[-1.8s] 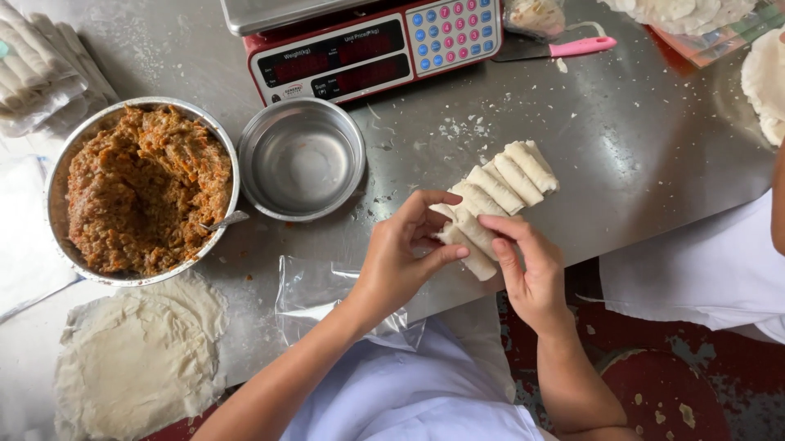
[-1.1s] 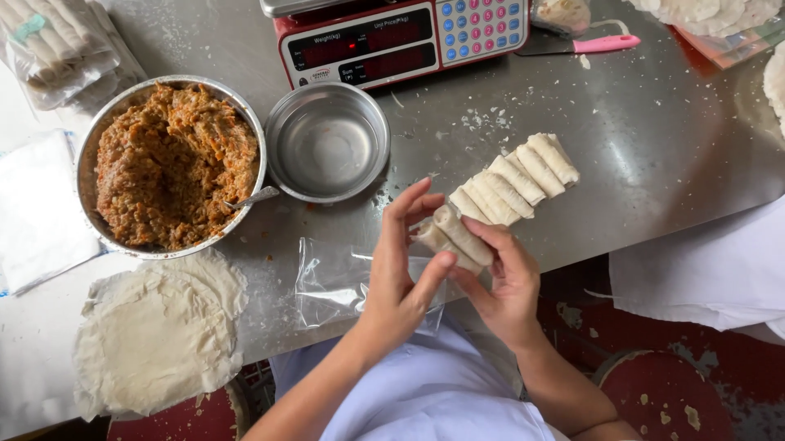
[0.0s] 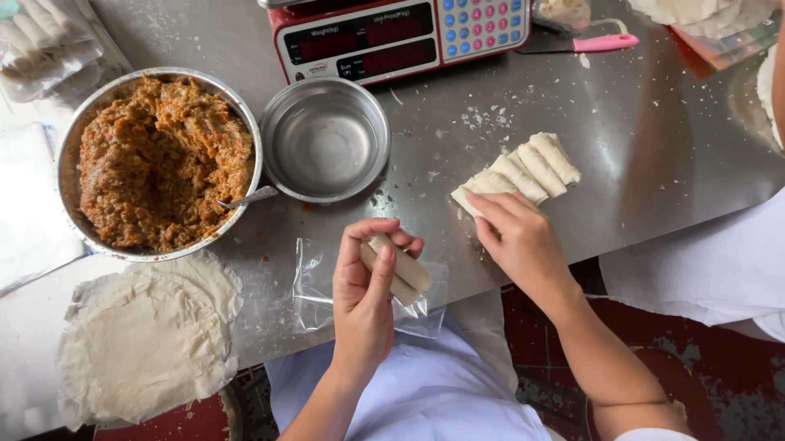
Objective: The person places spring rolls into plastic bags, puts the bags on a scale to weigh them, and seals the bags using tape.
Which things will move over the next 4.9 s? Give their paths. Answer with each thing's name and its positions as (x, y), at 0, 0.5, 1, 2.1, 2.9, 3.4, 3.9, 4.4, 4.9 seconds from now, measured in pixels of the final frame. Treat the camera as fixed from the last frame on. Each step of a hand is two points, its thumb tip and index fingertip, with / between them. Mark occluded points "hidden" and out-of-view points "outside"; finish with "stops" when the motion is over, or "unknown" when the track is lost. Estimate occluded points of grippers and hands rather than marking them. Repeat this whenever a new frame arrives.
bunch of spring rolls: (396, 268) (428, 255) (418, 262) (398, 269) (422, 261) (427, 265) (516, 278) (461, 301) (438, 291)
clear plastic bag: (350, 294) (350, 294) (350, 294) (350, 294) (350, 294) (350, 294) (350, 294) (380, 304) (364, 304)
left hand: (386, 248)/(395, 230) (429, 252)/(433, 212) (408, 252)/(414, 223) (387, 254)/(381, 245) (418, 261)/(415, 233) (398, 297)/(407, 235) (445, 284)/(455, 290) (432, 265)/(439, 262) (430, 297)/(425, 285)
right hand: (484, 214)/(466, 195) (463, 255)/(456, 238) (433, 291)/(433, 235) (520, 189)/(526, 167) (465, 251)/(454, 227) (425, 300)/(444, 230) (511, 307)/(539, 255) (456, 325)/(467, 276) (437, 318)/(432, 279)

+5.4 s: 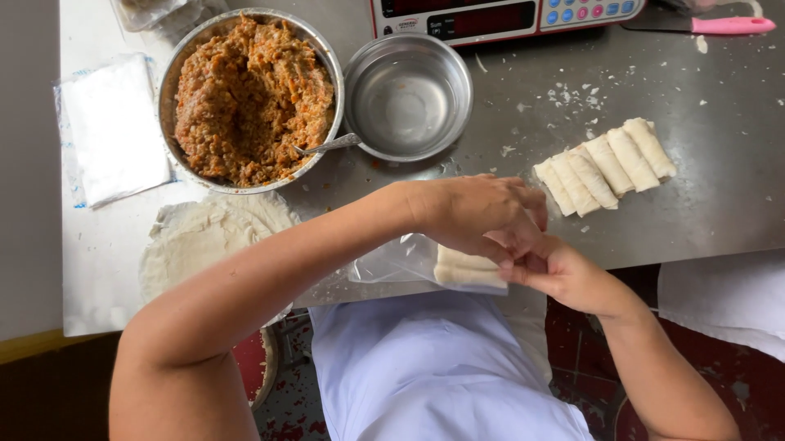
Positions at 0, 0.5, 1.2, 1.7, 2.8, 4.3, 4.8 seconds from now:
bunch of spring rolls: (469, 266) (423, 270) (404, 260) (389, 253) (417, 249) (503, 246) (503, 246)
clear plastic bag: (417, 260) (406, 264) (450, 254) (441, 253) (426, 259) (415, 254) (415, 254)
white spring roll: hidden hidden hidden hidden (672, 139) (771, 122) (784, 179)
left hand: (508, 270)/(502, 261) (501, 303)/(498, 296) (490, 250)/(501, 220) (360, 247)/(367, 234) (424, 296)/(390, 233) (638, 145)/(642, 126) (619, 172)/(628, 151)
right hand: (495, 271)/(484, 257) (451, 274)/(454, 264) (443, 270)/(426, 242) (421, 280)/(404, 238) (530, 286)/(514, 263) (732, 154)/(742, 138) (726, 196)/(764, 180)

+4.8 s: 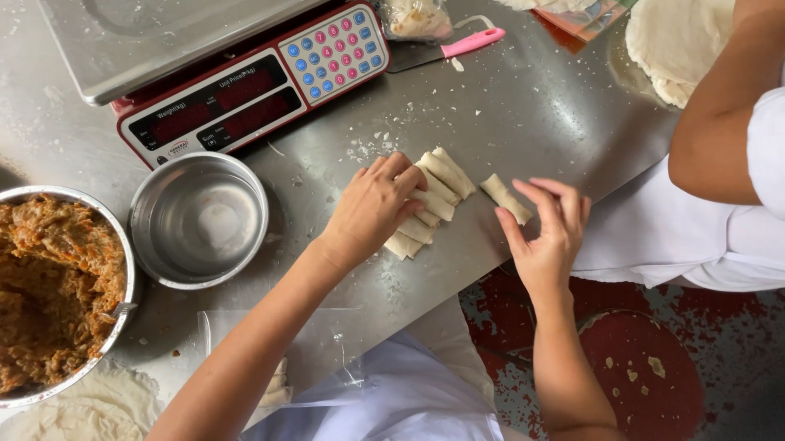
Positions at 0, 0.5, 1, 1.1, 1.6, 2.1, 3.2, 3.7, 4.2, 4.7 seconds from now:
white spring roll: (505, 198) (505, 198) (505, 198) (505, 198) (471, 189) (441, 181) (292, 371) (262, 358) (221, 227) (225, 231)
white spring roll: hidden (446, 300) (399, 324) stops
white spring roll: (451, 172) (448, 171) (452, 208) (411, 254) (294, 349) (307, 360) (327, 353) (309, 325) (240, 204) (244, 208)
left hand: (420, 208)/(416, 189) (446, 294)/(434, 290) (439, 274)/(409, 215) (416, 269)/(409, 226) (276, 348)/(280, 294) (288, 366)/(288, 320) (300, 375)/(287, 312) outside/(204, 364) outside outside
right hand: (497, 204)/(517, 181) (466, 169)/(453, 158) (473, 214)/(467, 194) (434, 262)/(429, 243) (459, 182)/(465, 167) (447, 187)/(449, 160) (327, 380)/(326, 328) (295, 354)/(283, 315) (249, 215)/(236, 208) (255, 213)/(241, 208)

